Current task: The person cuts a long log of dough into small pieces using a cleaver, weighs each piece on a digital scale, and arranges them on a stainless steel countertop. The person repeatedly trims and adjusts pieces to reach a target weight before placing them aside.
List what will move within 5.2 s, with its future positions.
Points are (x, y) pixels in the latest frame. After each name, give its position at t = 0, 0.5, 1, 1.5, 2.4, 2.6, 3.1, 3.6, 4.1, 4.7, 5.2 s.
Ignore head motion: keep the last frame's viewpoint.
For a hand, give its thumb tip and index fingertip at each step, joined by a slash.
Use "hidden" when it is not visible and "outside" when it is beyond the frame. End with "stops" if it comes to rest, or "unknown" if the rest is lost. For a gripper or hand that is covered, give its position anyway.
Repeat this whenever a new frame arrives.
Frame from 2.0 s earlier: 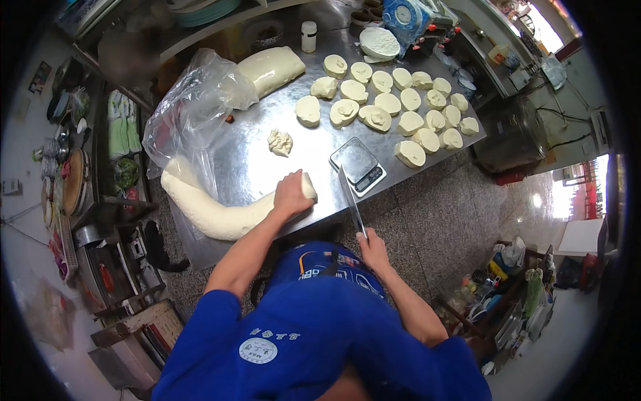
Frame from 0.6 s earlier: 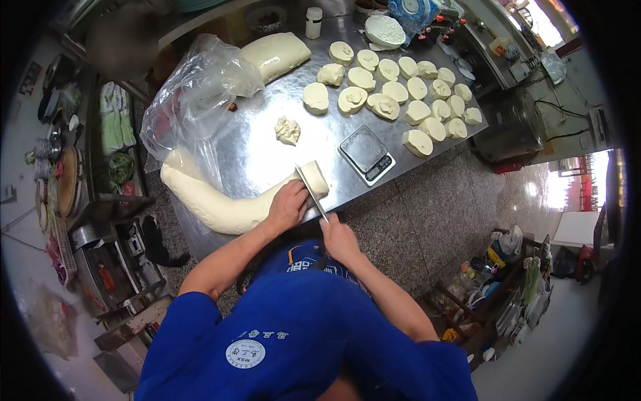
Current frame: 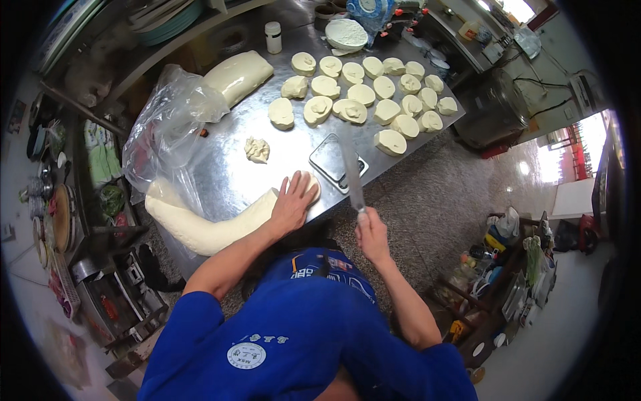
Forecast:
steel cleaver: (353, 175) (375, 164) (357, 175) (357, 172) (330, 184) (329, 183) (307, 163) (361, 169) (379, 175) (333, 186) (317, 168)
round dough slice: (309, 187) (314, 168) (329, 163) (325, 169) (326, 170) (328, 170) (327, 170) (326, 170) (326, 170) (317, 170) (330, 170)
left hand: (303, 208)/(314, 182) (319, 182)/(307, 156) (324, 177)/(321, 144) (300, 172)/(299, 164) (310, 167)/(305, 171) (310, 169)/(306, 173) (305, 181)/(304, 180) (255, 152)/(254, 151) (309, 163)/(307, 156) (309, 162)/(306, 164) (306, 170)/(303, 169)
right hand: (360, 214)/(357, 211) (387, 196)/(386, 199) (376, 203)/(377, 203) (372, 208)/(365, 217) (348, 216)/(347, 228) (347, 215)/(345, 228) (321, 193)/(325, 200) (370, 207)/(363, 217) (385, 213)/(377, 222) (349, 216)/(345, 227) (325, 194)/(323, 205)

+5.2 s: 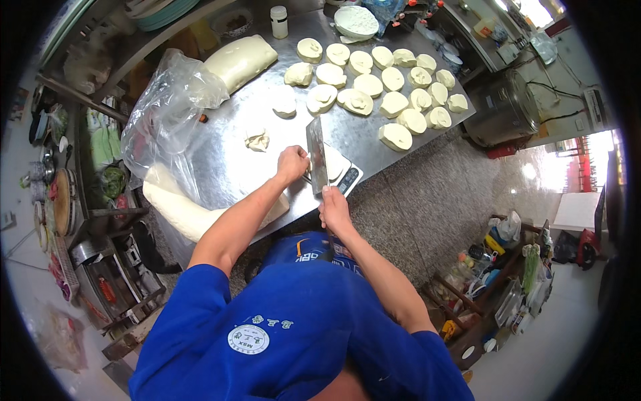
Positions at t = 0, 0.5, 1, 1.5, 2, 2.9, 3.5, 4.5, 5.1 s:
steel cleaver: (317, 159) (350, 158) (399, 181) (393, 188) (389, 180) (268, 213) (260, 191) (369, 180) (363, 196)
long dough log: (198, 223) (198, 223) (198, 223) (198, 223) (198, 223) (177, 243) (184, 236) (188, 218) (188, 218)
digital kitchen scale: (340, 174) (340, 174) (340, 174) (340, 174) (340, 174) (340, 174) (340, 174) (339, 179) (324, 173)
round dough slice: (332, 162) (324, 163) (324, 163) (330, 156) (351, 128) stops
round dough slice: hidden hidden hidden hidden hidden (269, 206) (269, 206) (333, 161) (326, 163)
left hand: (306, 160)/(303, 159) (255, 123)/(251, 122) (261, 133)/(258, 119) (332, 166)/(331, 143) (336, 143)/(332, 128) (263, 219)/(265, 211) (261, 219)/(264, 205) (331, 177)/(326, 148) (252, 128)/(247, 126)
right hand: (324, 187)/(322, 198) (357, 196)/(350, 206) (396, 215)/(386, 223) (394, 221)/(387, 229) (389, 220)/(380, 226) (279, 239)/(286, 238) (274, 222)/(282, 217) (379, 213)/(380, 215) (372, 231)/(369, 236)

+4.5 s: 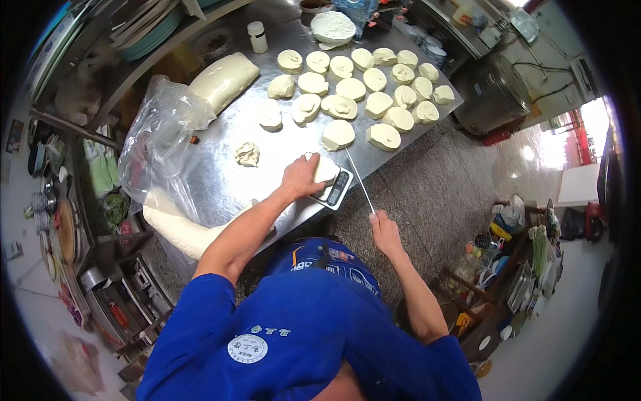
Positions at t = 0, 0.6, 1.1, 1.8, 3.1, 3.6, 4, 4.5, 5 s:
steel cleaver: (362, 183) (357, 201) (363, 197) (364, 188) (370, 187) (271, 229) (262, 250) (257, 239) (261, 210)
long dough log: (194, 239) (194, 239) (194, 239) (194, 239) (194, 239) (158, 246) (150, 250) (154, 248) (162, 249)
digital kitchen scale: (330, 185) (313, 184) stops
round dough slice: (324, 168) (316, 171) (316, 171) (319, 172) (292, 135) stops
left hand: (323, 185)/(316, 157) (242, 144)/(238, 142) (284, 143)/(286, 138) (307, 160)/(304, 154) (290, 148)/(285, 137) (241, 216)/(240, 209) (248, 244)/(250, 234) (249, 242)/(250, 232) (253, 240)/(256, 222)
right hand: (374, 216)/(376, 217) (369, 234)/(367, 239) (369, 235)/(363, 239) (367, 231)/(361, 231) (373, 228)/(365, 229) (290, 268)/(291, 261) (278, 283)/(282, 276) (268, 266)/(277, 266) (277, 251)/(280, 242)

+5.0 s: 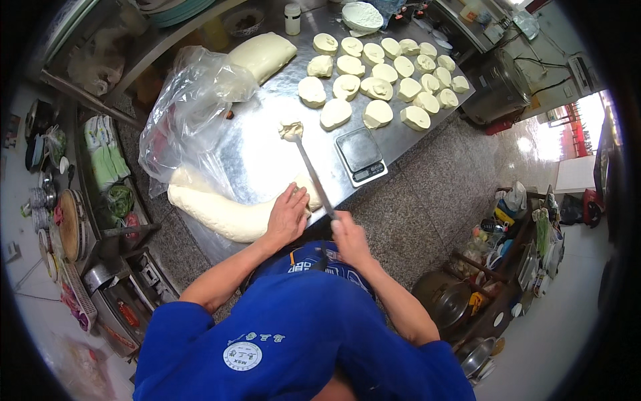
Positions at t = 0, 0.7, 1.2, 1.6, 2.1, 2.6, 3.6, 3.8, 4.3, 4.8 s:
steel cleaver: (317, 181) (394, 167) (395, 180) (393, 202) (388, 208) (392, 176) (393, 183) (397, 182) (382, 177) (362, 168)
long dough log: (228, 220) (243, 207) stops
round dough slice: (309, 193) (361, 149) (323, 156) (319, 166) (321, 162) (371, 141) (357, 144) stops
left hand: (303, 215)/(308, 196) (360, 164)/(349, 139) (321, 169)/(308, 148) (315, 184)/(307, 154) (316, 175)/(307, 152) (363, 150)/(355, 125) (285, 109)/(281, 109) (292, 104)/(293, 107) (342, 131)/(344, 130) (297, 124)/(296, 118)
right hand: (336, 222)/(335, 215) (403, 200)/(400, 203) (405, 211)/(404, 216) (404, 231)/(402, 237) (393, 239)/(395, 242) (398, 208)/(401, 206) (391, 220)/(391, 218) (393, 220)/(393, 217) (386, 214)/(378, 221) (376, 201)/(372, 213)

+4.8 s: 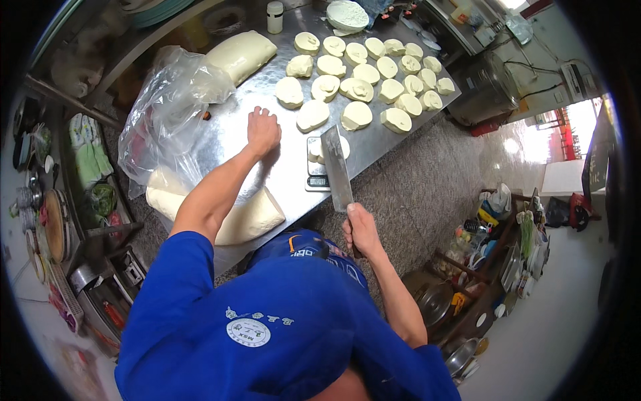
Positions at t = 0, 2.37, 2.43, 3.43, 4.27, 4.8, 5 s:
steel cleaver: (337, 172) (401, 194) (402, 196) (383, 260) (381, 275) (346, 254) (318, 240)
long dough log: (222, 227) (222, 227) (222, 227) (222, 227) (198, 218) (184, 213) (199, 222)
round dough slice: (322, 149) (345, 134) (354, 134) (377, 140) stops
left hand: (273, 125)/(273, 119) (335, 147)/(341, 124) (344, 144)/(349, 122) (288, 171)/(287, 150) (266, 212)/(250, 205) (274, 212)/(261, 183) (273, 221)/(268, 199)
right hand: (350, 206)/(346, 218) (399, 226)/(391, 235) (400, 229)/(392, 237) (363, 283)/(351, 285) (364, 297)/(353, 302) (335, 285)/(333, 291) (321, 278)/(318, 279)

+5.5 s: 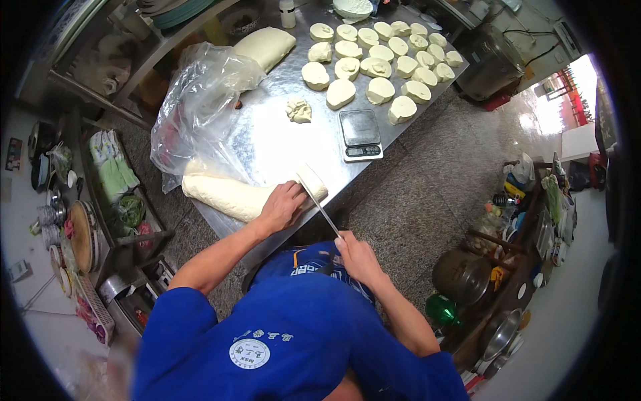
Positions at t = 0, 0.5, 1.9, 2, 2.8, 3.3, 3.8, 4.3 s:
steel cleaver: (319, 207) (313, 213) (403, 173) (408, 177) (392, 182) (389, 182) (401, 165) (387, 150)
round dough slice: (314, 183) (314, 183) (340, 170) (346, 158) (315, 143) (314, 144) (366, 118) (365, 120)
left hand: (300, 209)/(306, 196) (296, 218)/(309, 202) (323, 187)/(334, 162) (335, 177)/(334, 153) (312, 164)/(304, 136) (310, 160)/(304, 135) (366, 136)/(358, 116) (360, 131)/(347, 118)
right hand: (340, 238)/(341, 235) (328, 235)/(336, 234) (408, 213)/(399, 216) (412, 214)/(404, 218) (409, 203)/(400, 218) (404, 205)/(395, 223) (410, 192)/(403, 205) (391, 179)/(392, 189)

